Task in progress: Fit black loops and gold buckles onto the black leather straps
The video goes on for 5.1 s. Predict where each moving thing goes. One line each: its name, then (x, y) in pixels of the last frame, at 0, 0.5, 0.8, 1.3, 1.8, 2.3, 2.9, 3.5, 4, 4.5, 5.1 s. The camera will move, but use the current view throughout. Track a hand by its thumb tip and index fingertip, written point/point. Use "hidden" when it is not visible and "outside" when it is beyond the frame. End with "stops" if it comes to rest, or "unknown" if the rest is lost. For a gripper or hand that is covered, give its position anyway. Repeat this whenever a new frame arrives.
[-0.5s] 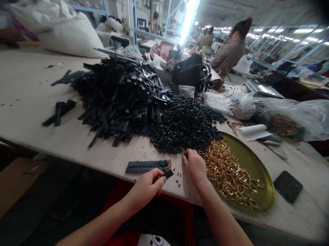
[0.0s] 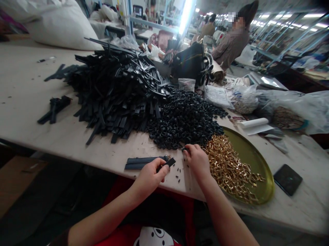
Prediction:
black leather strap: (168, 164) (166, 170) (162, 164) (164, 176) (169, 180) (163, 198) (162, 202) (162, 202) (160, 202) (157, 164) (146, 158)
gold buckle: hidden hidden hidden hidden (162, 179) (168, 193) (174, 202) (174, 201) (170, 181) (166, 164) hidden
small black loop: (183, 149) (179, 155) (176, 160) (168, 178) (168, 181) hidden hidden hidden hidden hidden hidden
left hand: (169, 167)/(167, 170) (165, 177)/(165, 179) (161, 174)/(162, 175) (166, 181)/(167, 185) (164, 181)/(165, 173) (164, 201)/(160, 197) (163, 217)/(164, 209) (163, 213)/(165, 204) (157, 207)/(154, 217) (156, 176)/(153, 174) (134, 132)/(133, 135)
right hand: (185, 151)/(185, 148) (183, 150)/(184, 150) (177, 161)/(176, 163) (170, 180)/(168, 174) (176, 176)/(169, 179) (166, 202)/(167, 201) (168, 202)/(167, 198) (167, 205)/(163, 204) (163, 207)/(161, 204) (163, 171)/(161, 170) (161, 160)/(162, 150)

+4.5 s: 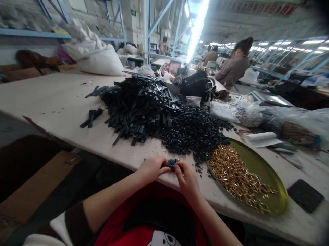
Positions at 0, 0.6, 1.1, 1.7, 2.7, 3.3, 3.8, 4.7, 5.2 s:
black leather strap: (170, 164) (160, 159) stops
black leather strap: hidden (155, 131) (159, 180) (159, 180) (164, 183) (166, 194) (176, 179) (178, 182) (180, 181)
small black loop: hidden hidden hidden (187, 153) (194, 160) (193, 167) (185, 170) hidden hidden
left hand: (170, 171)/(167, 170) (152, 136)/(151, 138) (159, 180)/(158, 183) (165, 171)/(163, 166) (172, 176)/(179, 174) (172, 186)/(182, 183) (176, 183)/(177, 183) (177, 185)/(179, 183) (180, 184)/(177, 191)
right hand: (176, 167)/(174, 168) (173, 160)/(174, 152) (163, 164)/(163, 171) (186, 154)/(185, 150) (195, 157)/(194, 155) (196, 167)/(195, 165) (187, 172)/(186, 167) (187, 180)/(189, 169) (224, 158)/(221, 161)

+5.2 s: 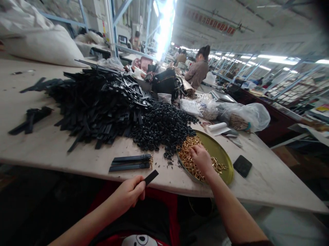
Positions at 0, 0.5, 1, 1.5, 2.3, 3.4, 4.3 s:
black leather strap: (149, 179) (147, 161) (146, 166) (142, 168) (148, 180) (149, 174) (146, 172)
gold buckle: (191, 150) (152, 165) (150, 171) (148, 176) (143, 182) (143, 174) hidden
left hand: (148, 182)/(146, 190) (151, 165)/(149, 170) (148, 168)/(148, 173) (145, 173)/(147, 173) (144, 187)/(143, 192) (150, 176)/(149, 171) (147, 173)/(148, 179)
right hand: (189, 149)/(188, 153) (154, 162)/(153, 167) (149, 165)/(148, 165) (144, 182)/(144, 167) (145, 183)/(146, 187) (154, 168)/(151, 175) (153, 171)/(155, 170)

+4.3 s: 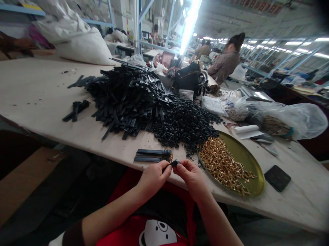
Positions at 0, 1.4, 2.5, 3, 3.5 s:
black leather strap: (170, 165) (167, 177) (167, 191) (168, 187) (167, 191)
gold buckle: hidden (173, 173) (176, 183) (177, 185) (177, 189)
left hand: (171, 166)/(171, 173) (168, 179)/(167, 178) (169, 194)/(169, 192) (168, 191)/(168, 191) (166, 196)/(169, 192)
right hand: (177, 165)/(178, 165) (172, 175)/(174, 180) (171, 184)/(170, 183) (170, 186)/(170, 184) (170, 190)/(167, 190)

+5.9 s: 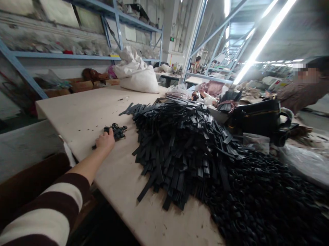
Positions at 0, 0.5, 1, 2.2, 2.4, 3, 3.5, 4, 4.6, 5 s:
black leather strap: hidden (152, 156) hidden outside outside outside outside outside outside outside
left hand: (113, 136)/(112, 129) (157, 155)/(152, 157) outside outside outside outside outside outside outside outside

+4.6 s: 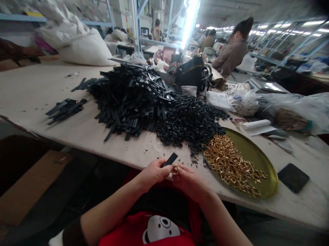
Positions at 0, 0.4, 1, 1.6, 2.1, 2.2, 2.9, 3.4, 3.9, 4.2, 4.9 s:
black leather strap: (170, 161) (169, 157) (170, 167) (175, 171) (175, 173) (175, 173) (175, 162) (176, 161) (171, 172) (173, 169) (171, 173)
gold buckle: (175, 170) (175, 161) (173, 165) (170, 174) (168, 176) (168, 175) (169, 162) (169, 164) (168, 166) (168, 167) (175, 168)
small black loop: hidden hidden hidden hidden hidden hidden (185, 159) (183, 159) (175, 171) (173, 169) hidden
left hand: (176, 166)/(174, 169) (173, 160)/(172, 163) (172, 168)/(173, 175) (171, 175)/(169, 182) (174, 179)/(168, 186) (174, 177)/(167, 186) (174, 165)/(174, 163) (175, 162)/(173, 168) (173, 173)/(172, 180) (169, 172)/(172, 165) (172, 171)/(168, 173)
right hand: (178, 171)/(174, 170) (179, 160)/(177, 163) (176, 164)/(175, 163) (175, 170)/(172, 175) (172, 175)/(174, 178) (171, 174)/(174, 178) (188, 158)/(184, 158) (186, 160)/(185, 162) (177, 173)/(177, 169) (176, 169)/(174, 166) (175, 170)/(174, 174)

